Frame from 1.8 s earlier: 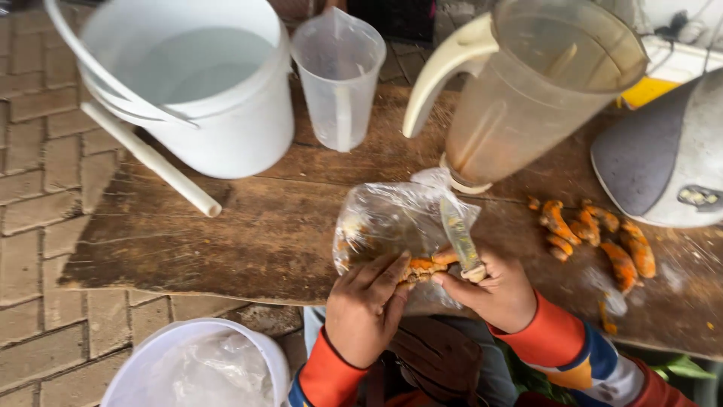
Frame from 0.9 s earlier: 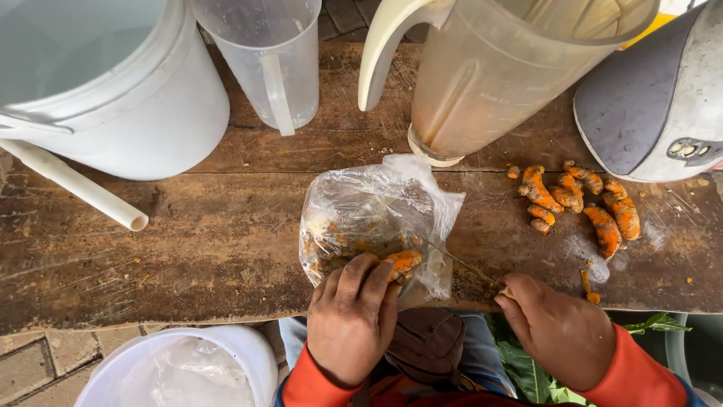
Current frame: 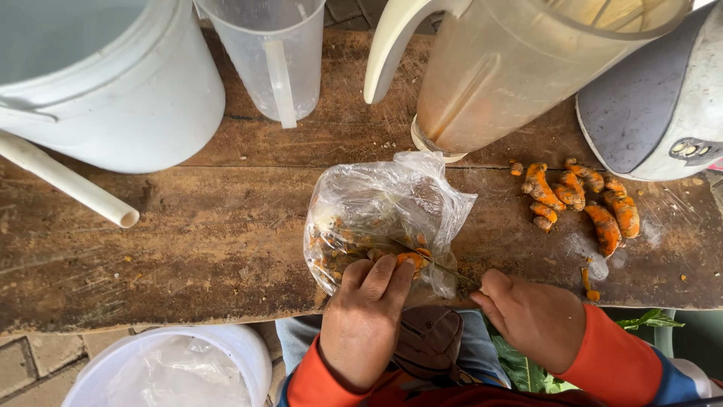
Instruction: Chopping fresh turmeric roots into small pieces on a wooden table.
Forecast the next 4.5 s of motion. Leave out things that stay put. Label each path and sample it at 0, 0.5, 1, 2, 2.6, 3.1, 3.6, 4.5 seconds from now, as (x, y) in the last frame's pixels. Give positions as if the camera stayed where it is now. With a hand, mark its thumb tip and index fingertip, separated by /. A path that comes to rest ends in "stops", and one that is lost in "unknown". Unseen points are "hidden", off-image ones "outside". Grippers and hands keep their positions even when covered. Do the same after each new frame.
small kitchen knife: (447, 270) (456, 283) (457, 291) (445, 283) (425, 276) (414, 271) (430, 277) (442, 279)
left hand: (393, 298)/(410, 262) (392, 297)/(408, 261) (398, 291)/(397, 267) (396, 289)/(391, 272) (393, 280)/(389, 265) (397, 288)/(391, 278) (394, 283)/(392, 269) (395, 282)/(393, 267)
right hand: (475, 304)/(495, 293) (474, 309)/(492, 297) (478, 319)/(499, 308) (465, 314)/(485, 302) (454, 308)/(474, 295) (480, 302)/(474, 285) (464, 314)/(482, 300) (479, 315)/(497, 301)

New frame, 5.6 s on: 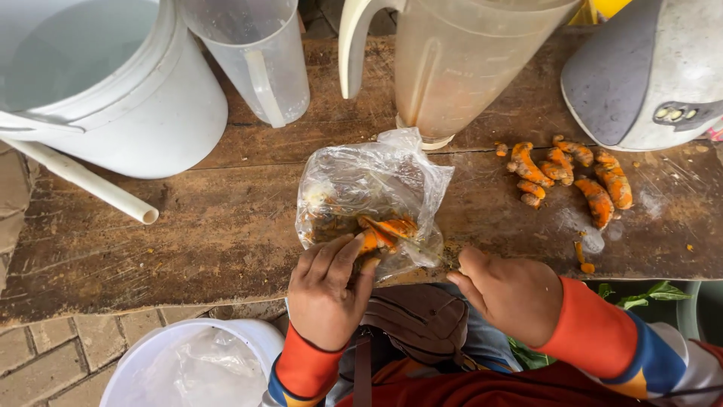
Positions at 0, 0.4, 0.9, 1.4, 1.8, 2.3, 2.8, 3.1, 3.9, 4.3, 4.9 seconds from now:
small kitchen knife: (427, 258) (416, 259) (391, 238) (406, 261) (391, 247) (387, 239) (396, 254) (386, 241) (387, 248) (434, 259) (528, 226)
long turmeric root: (382, 234) (383, 233) (377, 228) (376, 235) (378, 227) (379, 231) (375, 224) stops
left hand: (370, 262)/(360, 237) (365, 255)/(359, 243) (358, 258)/(353, 243) (364, 258)/(351, 254) (363, 256)/(355, 246) (354, 259)/(355, 248) (353, 257)/(350, 248) (354, 253)/(350, 246) (353, 254)/(349, 247) (351, 257)/(345, 248) (353, 256)/(348, 238)
right hand: (451, 284)/(470, 273) (442, 287)/(459, 276) (416, 262)/(433, 252) (434, 287)/(451, 271) (422, 276)/(435, 260) (417, 270)/(436, 258) (426, 279)/(440, 264) (415, 267)/(433, 255) (417, 275)/(431, 261) (460, 282)/(468, 257) (549, 260)/(556, 233)

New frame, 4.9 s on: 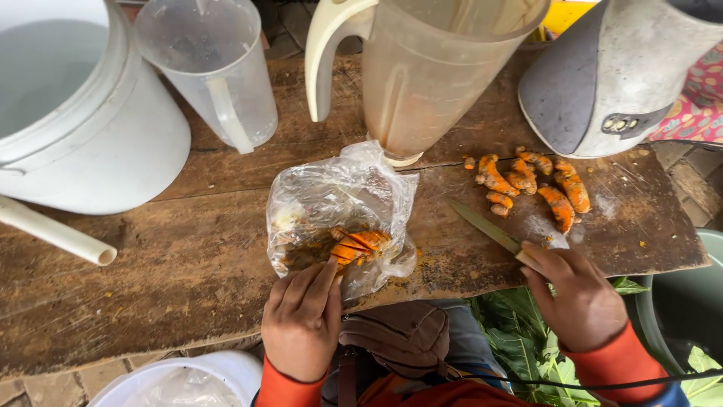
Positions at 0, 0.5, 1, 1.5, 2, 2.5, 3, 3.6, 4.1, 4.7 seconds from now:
long turmeric root: (356, 245) (358, 249) (337, 250) (368, 246) (421, 218) outside hidden hidden hidden hidden
left hand: (336, 280)/(330, 263) (345, 295)/(298, 247) (336, 300)/(289, 243) (333, 305)/(296, 245) (336, 308)/(303, 248) (337, 314)/(302, 251) (339, 316)/(295, 251) (346, 312)/(303, 246) (347, 313)/(313, 248) (337, 301)/(309, 260)
right hand: (524, 271)/(529, 245) (422, 271)/(411, 225) (354, 279)/(316, 257) (379, 266)/(354, 241) (429, 244)/(402, 200) (561, 20)/outside (388, 242)/(370, 221) (467, 80)/(472, 52) (619, 200)/(621, 184) (520, 213)/(535, 204)

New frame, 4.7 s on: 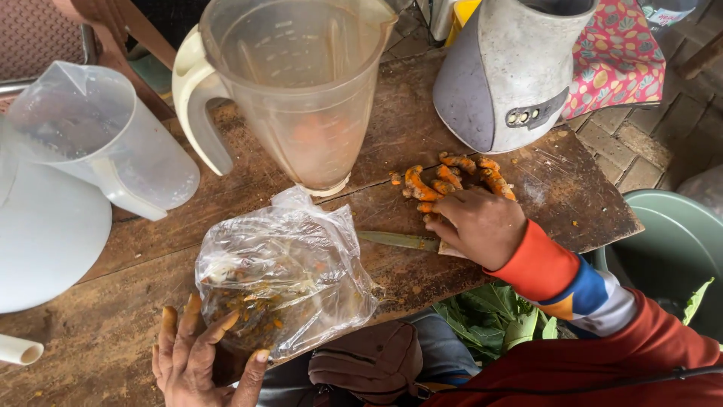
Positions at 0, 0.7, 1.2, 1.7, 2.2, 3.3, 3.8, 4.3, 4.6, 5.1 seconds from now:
small kitchen knife: (427, 243) (427, 243) (427, 243) (427, 243) (427, 243) (461, 239) (373, 304) (383, 303) (371, 297) (368, 299)
small knobby turmeric root: (427, 210) (413, 206) (419, 210) (358, 246) (285, 290) (294, 290) (305, 292) (315, 292) stops
left hand: (265, 352)/(228, 317) (256, 357)/(221, 322) (255, 360)/(219, 324) (262, 363)/(226, 320) (271, 357)/(233, 316) (280, 308)/(267, 289) (292, 310)/(289, 296) (299, 308)/(295, 302) (299, 308)/(295, 304) (295, 311)/(295, 309)
right hand: (431, 225)/(443, 214) (398, 207)/(391, 197) (399, 202)/(395, 193) (406, 231)/(390, 221) (318, 289)/(283, 277) (484, 266)/(486, 255) (391, 331)/(396, 301) (402, 328)/(417, 315) (387, 320)/(405, 310) (390, 327)/(406, 313)

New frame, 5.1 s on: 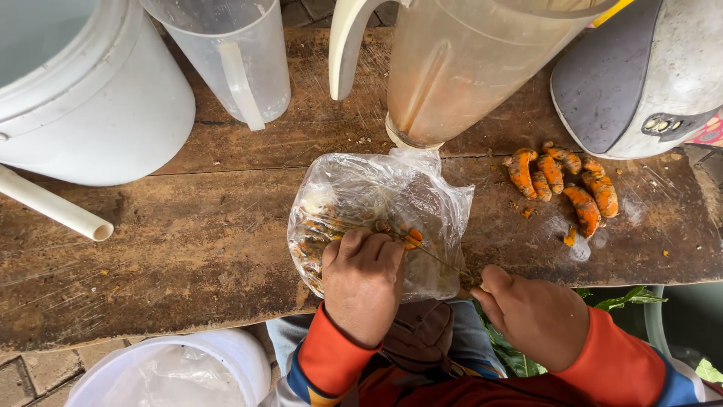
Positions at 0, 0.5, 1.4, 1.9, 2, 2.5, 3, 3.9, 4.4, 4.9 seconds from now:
small kitchen knife: (447, 265) (451, 262) (449, 268) (450, 268) (445, 270) (440, 260) (449, 272) (453, 252) (464, 261) (445, 268)
left hand: (395, 256)/(397, 255) (397, 262)/(402, 251) (396, 259)/(398, 249) (396, 261)/(399, 251) (397, 261)/(399, 251) (397, 263)/(403, 247) (397, 254)/(396, 251) (380, 231)/(380, 210) (390, 248)/(383, 238) (385, 246)/(380, 253)
right hand: (474, 298)/(495, 288) (471, 291)/(490, 278) (473, 299)/(494, 289) (477, 298)/(498, 286) (475, 302)/(494, 289) (466, 289)/(484, 277) (468, 298)/(489, 288) (479, 286)/(492, 279) (482, 294)/(501, 284) (468, 298)/(487, 289)

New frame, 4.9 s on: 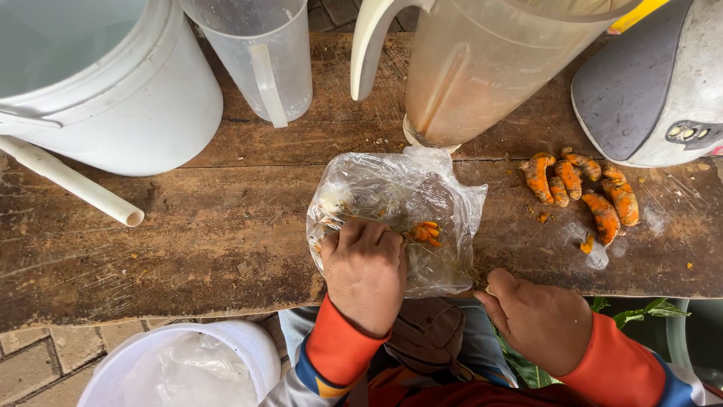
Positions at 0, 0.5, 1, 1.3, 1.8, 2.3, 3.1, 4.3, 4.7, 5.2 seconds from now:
small kitchen knife: (456, 269) (444, 257) (448, 269) (439, 259) (457, 264) (445, 277) (436, 271) (466, 269) (454, 245) (457, 254)
left hand: (397, 244)/(392, 251) (399, 244)/(391, 247) (401, 250)/(392, 252) (398, 252)/(391, 246) (381, 256)/(382, 245) (384, 252)/(382, 250) (381, 258)/(378, 260) (398, 246)/(393, 236) (388, 248)/(381, 230) (441, 281)/(429, 238)
right hand: (478, 300)/(498, 292) (472, 288)/(491, 279) (469, 294)/(488, 285) (467, 290)/(484, 279) (482, 301)/(503, 292) (470, 302)/(489, 291) (459, 300)/(482, 291) (480, 302)/(505, 295) (485, 276)/(496, 243) (484, 279)/(493, 244)

